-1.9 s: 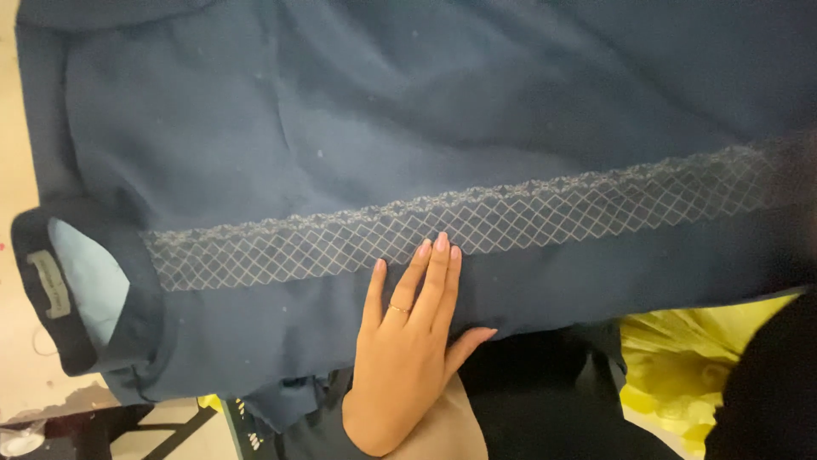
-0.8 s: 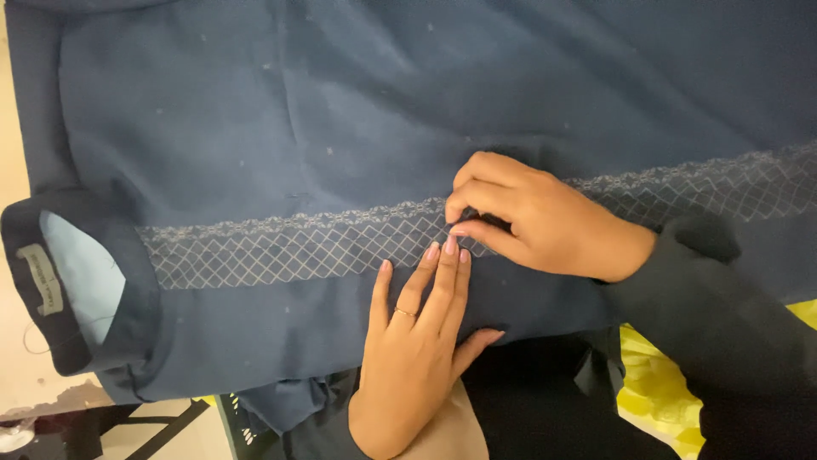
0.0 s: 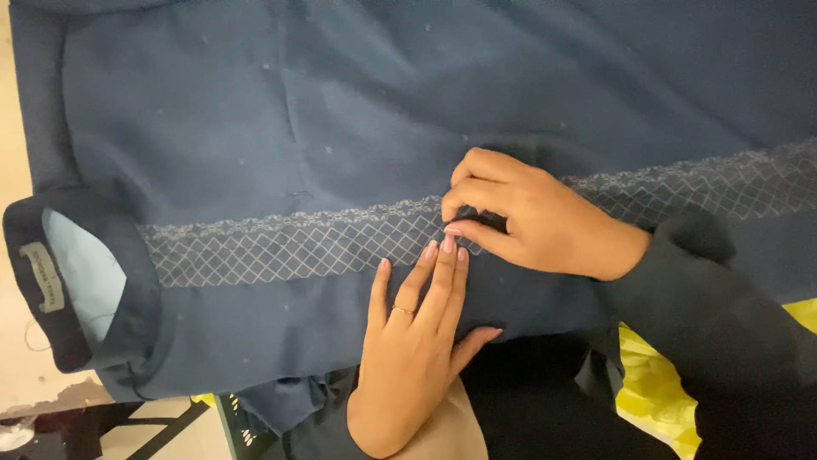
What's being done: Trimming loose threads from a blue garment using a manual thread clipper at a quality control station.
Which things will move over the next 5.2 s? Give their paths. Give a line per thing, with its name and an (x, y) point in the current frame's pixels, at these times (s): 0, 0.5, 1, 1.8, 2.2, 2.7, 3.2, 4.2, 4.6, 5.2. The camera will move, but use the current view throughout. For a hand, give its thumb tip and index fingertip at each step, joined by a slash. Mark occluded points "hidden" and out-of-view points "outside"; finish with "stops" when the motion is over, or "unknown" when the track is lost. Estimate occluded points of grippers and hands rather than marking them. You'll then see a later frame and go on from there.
dark blue shirt with lattice trim: (431, 176) (431, 176) (431, 176) (431, 176) (431, 176) (449, 166) (440, 167) (546, 156) (539, 163) (475, 163)
left hand: (497, 320)/(463, 255) (497, 320)/(463, 253) (496, 323)/(463, 255) (497, 321)/(463, 255) (496, 322)/(464, 256) (495, 328)/(469, 282) (26, 266)/outside (381, 253)/(377, 242) (376, 251)/(360, 259) (344, 305)/(334, 258)
right hand: (452, 225)/(454, 225) (457, 214)/(460, 217) (453, 213)/(458, 212) (452, 223)/(455, 225) (463, 219)/(459, 218) (482, 194)/(490, 202) (452, 258)/(476, 256) (442, 266)/(446, 274) (437, 274)/(441, 281) (468, 222)/(454, 216)

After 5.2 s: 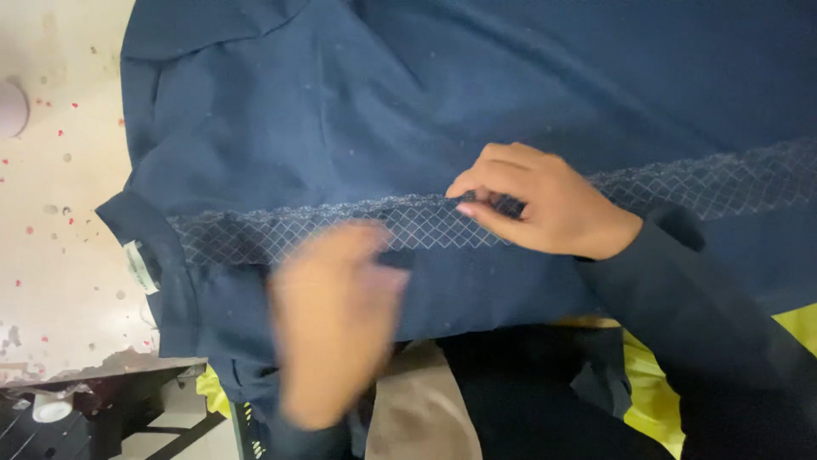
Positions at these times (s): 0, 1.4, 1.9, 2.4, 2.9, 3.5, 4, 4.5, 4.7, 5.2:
dark blue shirt with lattice trim: (472, 160) (444, 178) (460, 176) (470, 173) (469, 166) (468, 162) (473, 160) (494, 132) (508, 128) (486, 117)
left hand: (360, 275)/(354, 234) (486, 298)/(457, 235) (443, 283)/(434, 260) (465, 231)/(423, 293) (442, 237)/(480, 255) (445, 207)/(453, 217) (445, 225)/(399, 275) (454, 183)/(428, 193) (458, 155)/(377, 222) (435, 175)/(439, 196)
right hand: (466, 207)/(454, 203) (474, 217)/(470, 225) (473, 204)/(476, 208) (485, 193)/(480, 199) (472, 264)/(452, 201) (483, 170)/(487, 190) (465, 231)/(445, 219) (490, 168)/(478, 153) (506, 96)/(491, 105) (478, 153)/(470, 163)

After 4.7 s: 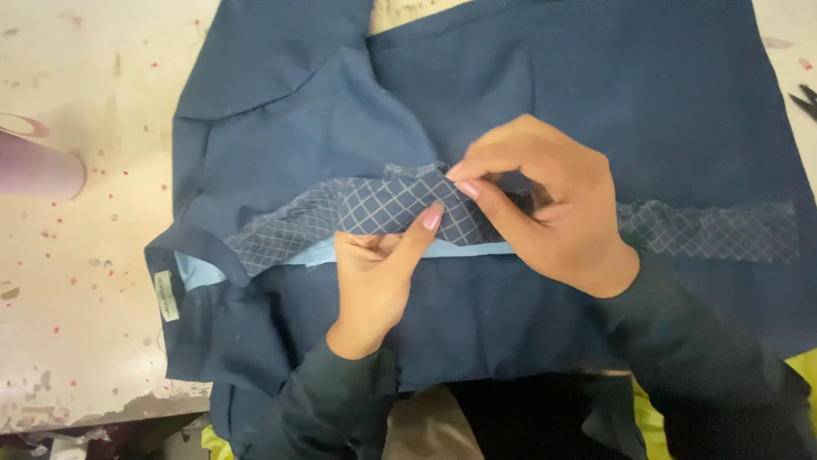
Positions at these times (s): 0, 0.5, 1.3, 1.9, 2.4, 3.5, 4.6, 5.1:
dark blue shirt with lattice trim: (479, 192) (461, 183) (454, 184) (455, 186) (455, 185) (456, 183) (483, 198) (484, 194)
left hand: (438, 215)/(370, 272) (418, 232)/(423, 249) (430, 250)/(419, 258) (424, 251)/(403, 268) (415, 243)/(411, 256) (428, 240)/(408, 250) (425, 208)/(370, 257) (408, 193)/(379, 237)
right hand: (467, 172)/(455, 180) (451, 215)/(444, 224) (444, 226)/(445, 249) (437, 226)/(438, 248) (440, 224)/(439, 245) (444, 219)/(436, 223) (446, 212)/(439, 201) unknown

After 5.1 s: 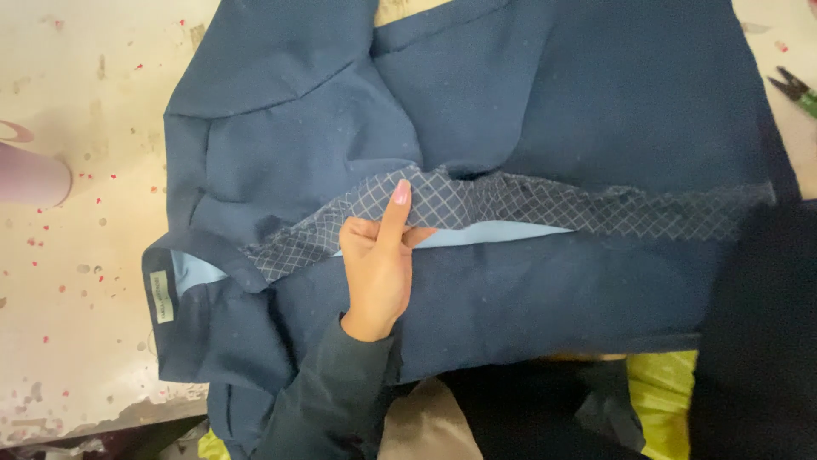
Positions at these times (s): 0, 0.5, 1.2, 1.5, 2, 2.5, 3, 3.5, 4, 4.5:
dark blue shirt with lattice trim: (479, 192) (456, 193) (446, 189) (449, 189) (450, 195) (471, 195) (472, 184) (481, 185) (475, 184) (472, 183)
green thread clipper: (798, 92) (772, 78) (484, 197) (489, 199) (641, 161) (795, 122) stops
left hand: (405, 192)/(377, 237) (426, 206)/(387, 277) (439, 221)/(389, 281) (440, 221)/(391, 284) (438, 218)/(389, 283) (448, 218)/(383, 271) (452, 213)/(388, 265) (451, 213)/(386, 263) (445, 221)/(388, 267) (445, 222)/(391, 271)

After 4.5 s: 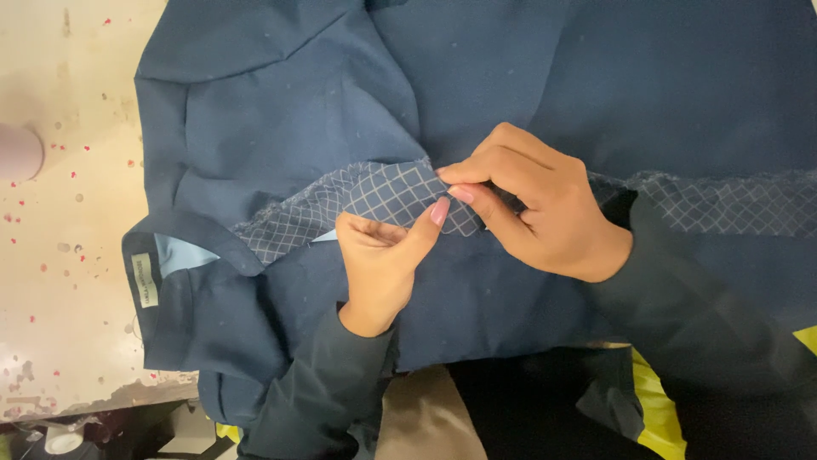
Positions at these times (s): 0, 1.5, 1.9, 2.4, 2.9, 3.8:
dark blue shirt with lattice trim: (475, 166) (486, 173) (484, 185) (479, 194) (485, 196) (470, 191)
left hand: (443, 207)/(381, 262) (286, 221)/(291, 250) (266, 319)/(232, 280) (271, 299)/(233, 251) (276, 301)/(230, 252) (492, 363)/(459, 292)
right hand: (460, 178)/(445, 177) (713, 220)/(641, 157) (682, 230)/(685, 165) (668, 229)/(689, 158) (678, 229)/(693, 164) (447, 241)/(431, 244)

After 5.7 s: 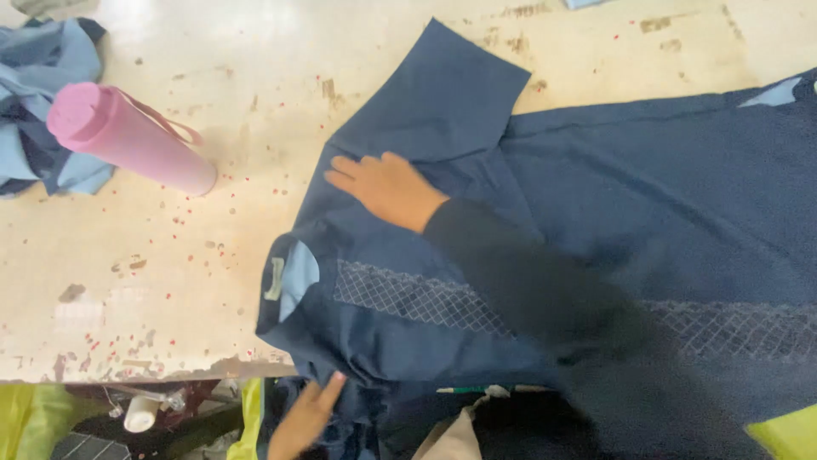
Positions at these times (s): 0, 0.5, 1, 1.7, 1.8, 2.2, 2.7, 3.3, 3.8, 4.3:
dark blue shirt with lattice trim: (536, 249) (528, 299) (605, 128) (504, 185) (503, 181) (447, 194) (435, 196) (463, 194) (462, 196) (433, 198)
left hand: (341, 376)/(338, 389) (220, 420)/(225, 392) outside (421, 294)/(417, 249) (464, 283)/(455, 236) (388, 292)/(361, 242) (685, 178)/(704, 169) (674, 202)/(649, 176) (678, 162)/(661, 169) (640, 167)/(625, 165)
right hand: (376, 184)/(341, 179) (498, 194)/(498, 180) (732, 275)/(689, 258) (643, 306)/(624, 263) (566, 309)/(550, 253) (752, 264)/(749, 229) (723, 204)/(753, 203) outside outside (785, 158)/(795, 177)

